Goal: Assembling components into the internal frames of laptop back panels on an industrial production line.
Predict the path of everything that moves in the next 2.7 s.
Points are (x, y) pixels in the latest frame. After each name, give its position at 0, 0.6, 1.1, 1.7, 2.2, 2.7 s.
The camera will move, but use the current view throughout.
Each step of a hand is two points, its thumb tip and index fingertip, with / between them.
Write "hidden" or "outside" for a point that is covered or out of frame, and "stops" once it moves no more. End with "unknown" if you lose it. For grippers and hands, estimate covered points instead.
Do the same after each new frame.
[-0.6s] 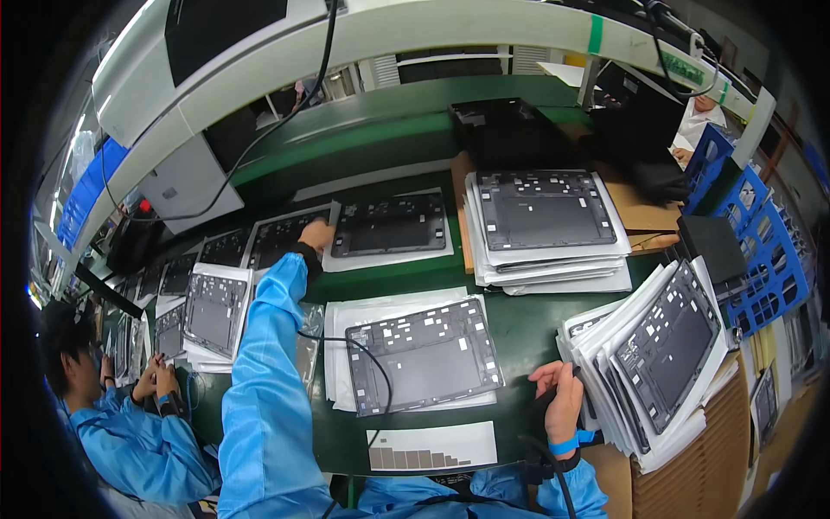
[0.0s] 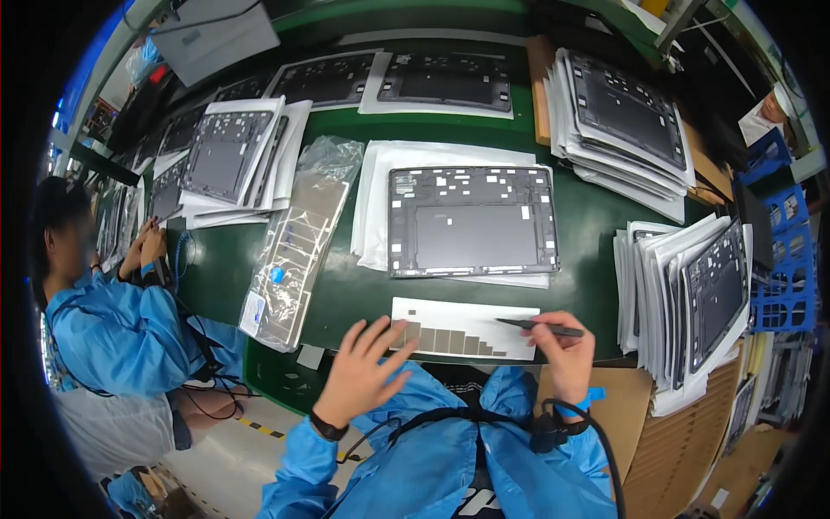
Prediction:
black tweezers: (542, 327) (482, 320) stops
left hand: (406, 370)/(414, 340) (437, 375)/(444, 336) stops
right hand: (534, 328)/(534, 319) (471, 321)/(476, 312) stops

